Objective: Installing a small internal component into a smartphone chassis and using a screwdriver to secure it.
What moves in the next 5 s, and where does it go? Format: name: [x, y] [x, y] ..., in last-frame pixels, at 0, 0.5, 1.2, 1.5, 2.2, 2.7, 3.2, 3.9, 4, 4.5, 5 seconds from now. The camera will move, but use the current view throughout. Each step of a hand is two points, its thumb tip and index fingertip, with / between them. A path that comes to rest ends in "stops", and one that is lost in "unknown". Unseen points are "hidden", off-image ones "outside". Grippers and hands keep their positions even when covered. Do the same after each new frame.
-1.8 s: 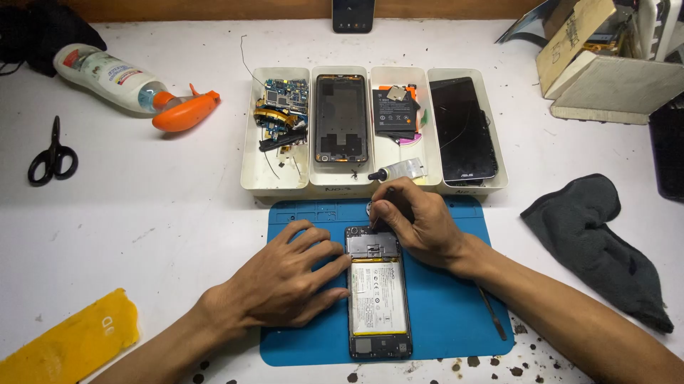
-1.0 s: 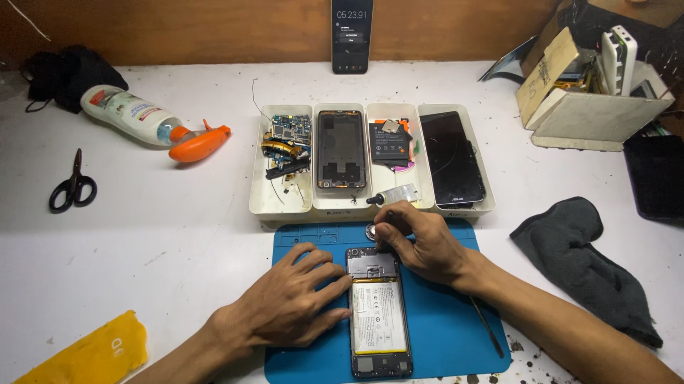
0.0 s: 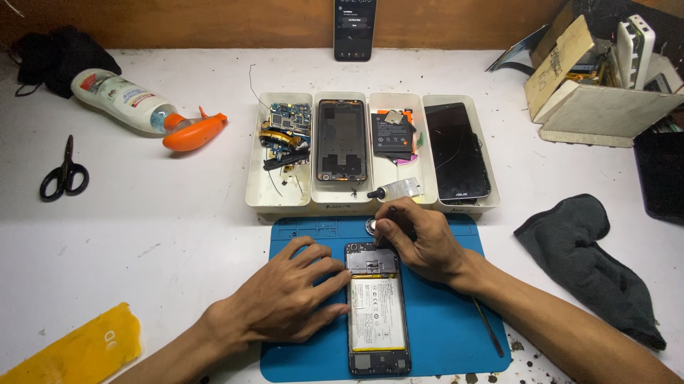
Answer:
right hand: [380, 226]/[379, 220] [380, 227]/[378, 221] [380, 227]/[378, 222] [380, 229]/[378, 221] [380, 229]/[379, 223] [379, 227]/[379, 220] [375, 229]/[375, 221] [372, 232]/[373, 223] [372, 232]/[373, 224] [364, 237]/[367, 223] [365, 238]/[368, 221]

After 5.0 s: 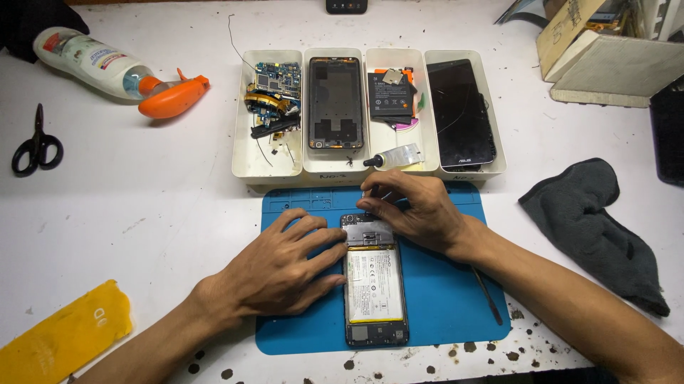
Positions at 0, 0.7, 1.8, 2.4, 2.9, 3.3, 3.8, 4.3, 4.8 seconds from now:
right hand: [362, 207]/[365, 188] [359, 204]/[363, 197] [367, 199]/[359, 181] [366, 201]/[357, 177] [364, 204]/[352, 182] [366, 202]/[356, 183] [367, 200]/[355, 177] [367, 202]/[360, 166] [370, 203]/[365, 190]

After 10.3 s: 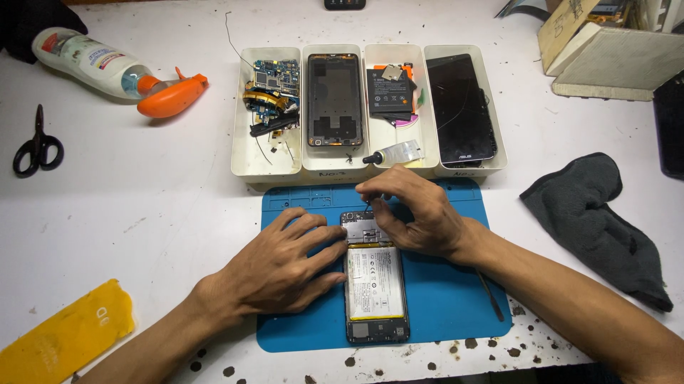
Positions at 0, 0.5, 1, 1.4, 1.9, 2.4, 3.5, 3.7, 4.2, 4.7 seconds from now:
right hand: [373, 201]/[361, 192] [368, 206]/[355, 189] [369, 203]/[358, 186] [368, 202]/[357, 185] [367, 201]/[356, 183] [367, 199]/[357, 181] [369, 199]/[357, 179] [368, 200]/[358, 177] [364, 207]/[361, 187] [370, 206]/[363, 180]

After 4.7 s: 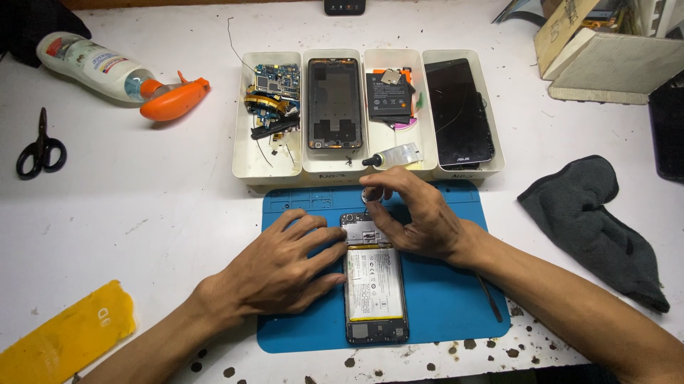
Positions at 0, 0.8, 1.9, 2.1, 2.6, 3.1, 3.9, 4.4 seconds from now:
small black precision screwdriver: [372, 197] [372, 197] [372, 194] [372, 194] [386, 183] [408, 178] hidden hidden
left hand: [344, 279]/[347, 248] [343, 279]/[346, 248] [344, 278]/[347, 247] [344, 278]/[347, 247] [344, 268]/[343, 234] [345, 277]/[348, 244] stops
right hand: [369, 207]/[363, 181] [368, 206]/[361, 184] [372, 200]/[364, 181] [372, 199]/[364, 181] [379, 191]/[377, 168] [390, 182]/[391, 169] [393, 208]/[374, 192] [392, 211]/[378, 195]

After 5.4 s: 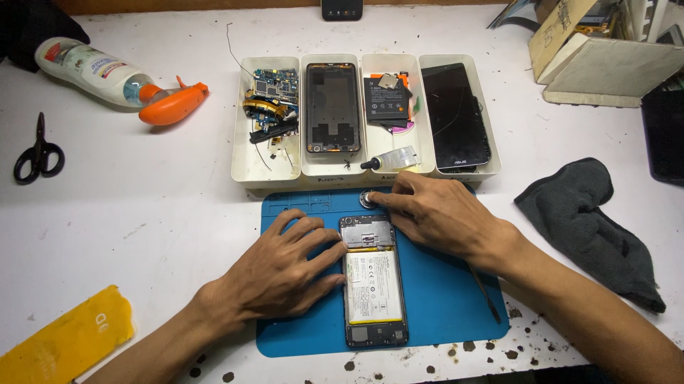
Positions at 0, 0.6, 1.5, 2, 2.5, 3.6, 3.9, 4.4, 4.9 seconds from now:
small black precision screwdriver: hidden hidden hidden hidden hidden hidden hidden [396, 200] [363, 202]
right hand: [390, 213]/[366, 194] [388, 211]/[364, 196] [389, 212]/[364, 194] [394, 214]/[363, 193] [402, 210]/[373, 199] [409, 202]/[371, 187] [417, 200]/[374, 193] [394, 214]/[382, 197] [355, 206]/[349, 192]

